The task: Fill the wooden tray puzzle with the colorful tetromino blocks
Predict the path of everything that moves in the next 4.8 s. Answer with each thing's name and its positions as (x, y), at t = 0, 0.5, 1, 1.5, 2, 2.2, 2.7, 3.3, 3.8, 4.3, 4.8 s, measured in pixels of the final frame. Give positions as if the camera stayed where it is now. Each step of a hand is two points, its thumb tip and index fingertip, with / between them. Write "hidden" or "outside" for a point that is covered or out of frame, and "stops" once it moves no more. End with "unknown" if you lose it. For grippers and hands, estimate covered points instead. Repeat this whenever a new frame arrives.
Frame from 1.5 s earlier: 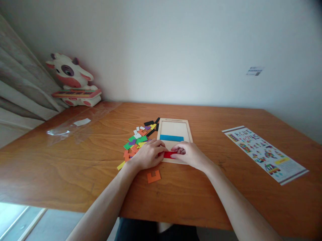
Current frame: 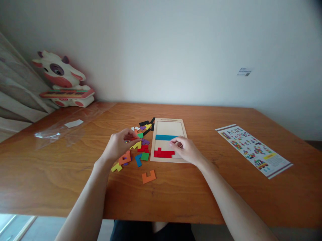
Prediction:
left hand: (141, 140)/(136, 138) (160, 153)/(162, 141) (159, 144)/(158, 143) (156, 144)/(158, 143) (157, 146)/(159, 147) (158, 147)/(160, 147) (163, 165)/(163, 149) (162, 162)/(160, 148) (132, 153)/(126, 150) (129, 160)/(127, 152) (143, 152)/(146, 145)
right hand: (170, 144)/(169, 145) (158, 152)/(158, 151) (164, 145)/(162, 140) (164, 144)/(161, 142) (164, 146)/(159, 145) (164, 146)/(159, 146) (171, 155)/(167, 148) (169, 149)/(167, 147) (174, 138)/(173, 139) (174, 139)/(172, 140) (173, 140)/(171, 142)

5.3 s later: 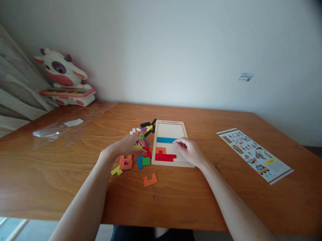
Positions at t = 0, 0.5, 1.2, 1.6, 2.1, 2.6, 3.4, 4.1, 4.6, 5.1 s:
red zigzag block: (146, 149) (153, 141) (172, 153) (176, 158) (176, 158) (179, 157) stops
red zigzag block: (148, 155) (148, 155) hidden hidden hidden hidden (148, 153) (154, 152) (168, 145) (186, 152)
left hand: (146, 152)/(144, 149) (156, 141)/(155, 142) (170, 151)/(169, 150) (172, 168)/(174, 157) (172, 166)/(173, 158) (169, 159)/(170, 151) (150, 157)/(148, 153) (160, 149)/(157, 146) (171, 147)/(170, 146) (172, 154)/(172, 155)
right hand: (175, 143)/(173, 145) (174, 143)/(172, 144) (174, 151)/(176, 150) (177, 157)/(180, 156) (177, 157)/(177, 157) (178, 148)/(178, 152) (182, 136)/(181, 139) (177, 140)/(174, 141) (170, 151)/(169, 149) (188, 151)/(188, 149)

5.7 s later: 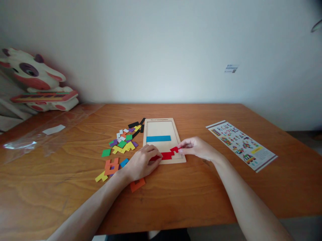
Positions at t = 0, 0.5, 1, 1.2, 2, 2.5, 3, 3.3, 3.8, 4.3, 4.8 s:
left hand: (159, 159)/(162, 159) (159, 159)/(163, 159) (166, 164)/(172, 154) (166, 164)/(173, 158) (151, 145)/(153, 141) (149, 150)/(153, 147) (150, 158)/(153, 154) (150, 158)/(153, 154) (154, 166)/(156, 152) stops
right hand: (178, 153)/(176, 149) (181, 152)/(176, 152) (180, 153)/(176, 151) (179, 153)/(176, 150) (176, 153)/(176, 152) (174, 156)/(176, 153) (175, 155)/(176, 153) (176, 156)/(176, 154) (175, 158)/(174, 153) (175, 157)/(176, 153) (175, 146)/(175, 148)

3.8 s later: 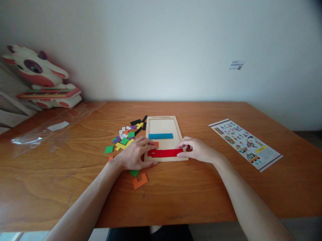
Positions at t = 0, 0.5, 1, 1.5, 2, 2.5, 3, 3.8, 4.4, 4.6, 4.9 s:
red zigzag block: (179, 152) (180, 151) (176, 145) (176, 140) (182, 130) (154, 149) (133, 133) (139, 139) stops
left hand: (156, 164)/(158, 150) (156, 163)/(158, 150) (156, 162)/(159, 151) (148, 143)/(149, 139) (136, 134)/(134, 136) (158, 154)/(160, 148) (138, 131)/(139, 130) (138, 137)/(139, 138) stops
right hand: (177, 155)/(176, 150) (177, 154)/(178, 151) (178, 144)/(177, 145) (179, 140)/(178, 140) (184, 132)/(184, 129) (163, 152)/(159, 151) (149, 176)/(147, 169) (154, 182)/(145, 186) (141, 202)/(141, 181) (140, 201)/(141, 184) (137, 192)/(141, 180)

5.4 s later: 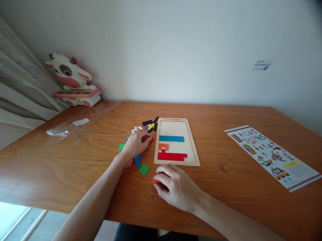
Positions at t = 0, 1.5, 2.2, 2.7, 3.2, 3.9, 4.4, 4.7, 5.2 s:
red zigzag block: (150, 140) (159, 148) (160, 148) (160, 148) (158, 138) (158, 131) (171, 144) (177, 145) (179, 149)
orange U-shaped block: (157, 181) (191, 155) (188, 157) stops
left hand: (150, 138)/(151, 138) (157, 146)/(161, 147) (158, 146)/(160, 147) (157, 146)/(162, 147) (159, 136)/(156, 135) (154, 133)/(154, 131) (167, 144)/(166, 143) (168, 146)/(169, 147) (170, 165)/(170, 151)
right hand: (157, 183)/(155, 183) (187, 149)/(186, 149) (186, 150)/(184, 151) (182, 168)/(181, 152) (181, 159)/(182, 147) (187, 141)/(186, 142) (179, 145)/(176, 143) (181, 143)/(177, 142) (181, 145)/(178, 145)

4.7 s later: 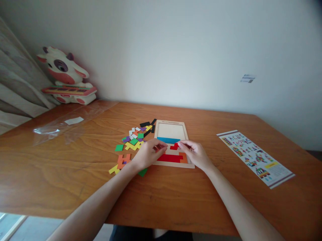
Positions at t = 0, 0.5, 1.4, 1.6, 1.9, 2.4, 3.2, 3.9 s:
red zigzag block: (175, 147) (176, 151) (177, 152) (177, 152) (177, 152) (174, 152) (177, 150) (184, 144)
left hand: (167, 148)/(167, 149) (168, 166)/(168, 153) stops
right hand: (179, 144)/(175, 144) (179, 147)/(175, 147) (180, 148)/(176, 149) (180, 148)/(176, 149) (180, 148)/(176, 149) (177, 148)/(173, 149) (180, 146)/(176, 147) (188, 142)/(184, 142)

